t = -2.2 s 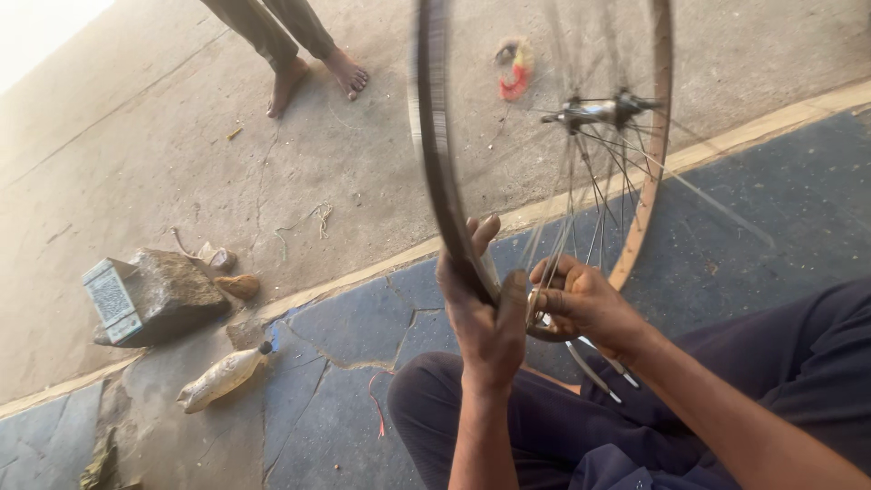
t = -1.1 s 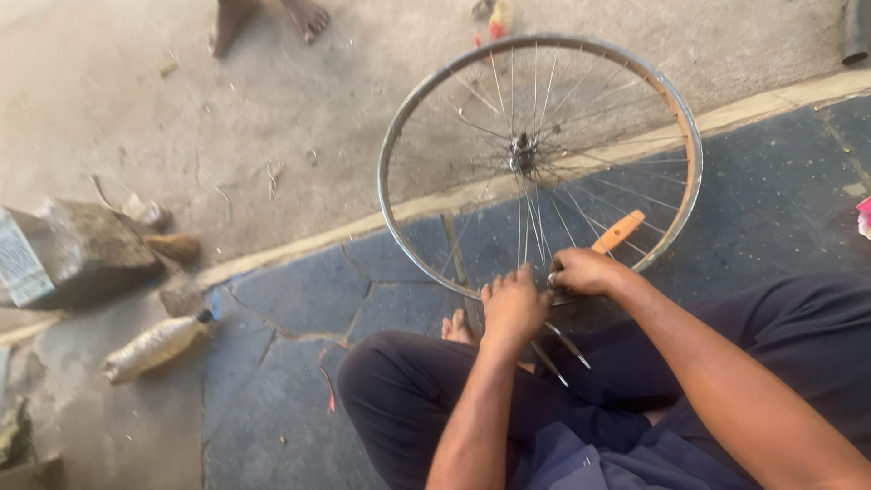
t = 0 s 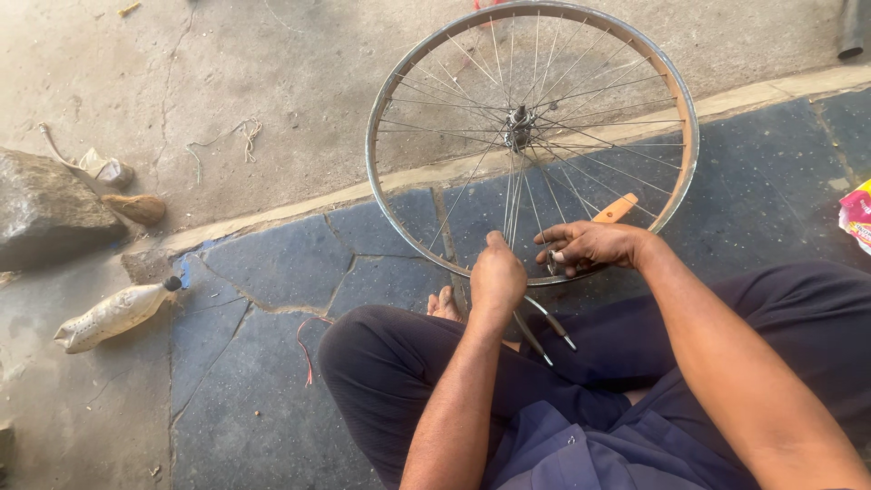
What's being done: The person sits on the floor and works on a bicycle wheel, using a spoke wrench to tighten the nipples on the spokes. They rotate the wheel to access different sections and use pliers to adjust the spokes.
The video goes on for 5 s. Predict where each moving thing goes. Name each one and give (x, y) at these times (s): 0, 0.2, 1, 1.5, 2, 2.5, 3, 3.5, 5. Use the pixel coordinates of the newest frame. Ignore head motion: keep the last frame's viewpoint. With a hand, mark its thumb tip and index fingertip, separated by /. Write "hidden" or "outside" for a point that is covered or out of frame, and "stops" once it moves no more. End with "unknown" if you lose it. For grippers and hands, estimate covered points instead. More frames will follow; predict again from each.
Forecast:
metal spoked bicycle wheel: (524, 136) (530, 135) (534, 134) (530, 134) (533, 141) (519, 141) (537, 123) (530, 136) (541, 134)
left hand: (508, 257)/(500, 249) (509, 255)/(504, 248) (523, 260)/(509, 232) (521, 259)/(508, 231) (532, 254)/(522, 228) (565, 257)/(556, 225) (529, 260)/(519, 227) (521, 264)/(512, 236) (530, 267)/(521, 250)
right hand: (555, 258)/(539, 243) (547, 260)/(553, 245) (550, 255)/(549, 249) (540, 253)/(555, 230) (554, 260)/(561, 250) (535, 253)/(543, 231) (554, 247)/(560, 242) (544, 256)/(557, 237) (550, 251)/(559, 237)

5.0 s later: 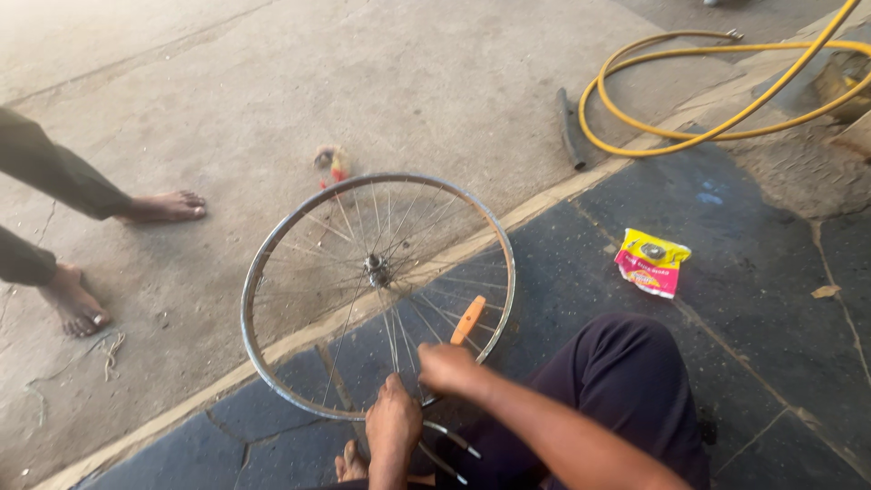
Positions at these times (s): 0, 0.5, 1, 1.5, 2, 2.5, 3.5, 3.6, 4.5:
metal spoked bicycle wheel: (378, 282) (383, 277) (373, 282) (359, 284) stops
left hand: (409, 399)/(397, 386) (410, 394)/(399, 381) (416, 396)/(391, 361) (401, 400)/(396, 375) (398, 398)/(391, 375) (399, 401)/(394, 388) (395, 400)/(376, 364) (396, 402)/(378, 363) (400, 404)/(393, 391)
right hand: (425, 375)/(430, 359) (422, 382)/(431, 361) (432, 377)/(409, 357) (418, 374)/(418, 370) (412, 377)/(412, 351) (415, 370)/(410, 346) (416, 381)/(424, 355) (412, 377)/(415, 350) (421, 369)/(416, 362)

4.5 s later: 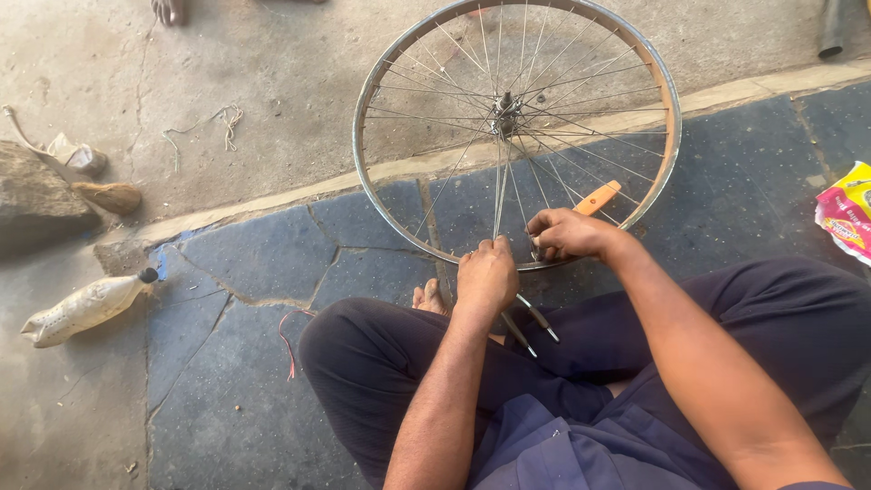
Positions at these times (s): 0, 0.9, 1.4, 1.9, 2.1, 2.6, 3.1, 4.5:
left hand: (503, 267)/(500, 252) (505, 262)/(503, 242) (504, 265)/(501, 242) (503, 267)/(500, 247) (503, 261)/(500, 236) (502, 264)/(499, 241) (501, 262)/(497, 231) (504, 240)/(493, 203)

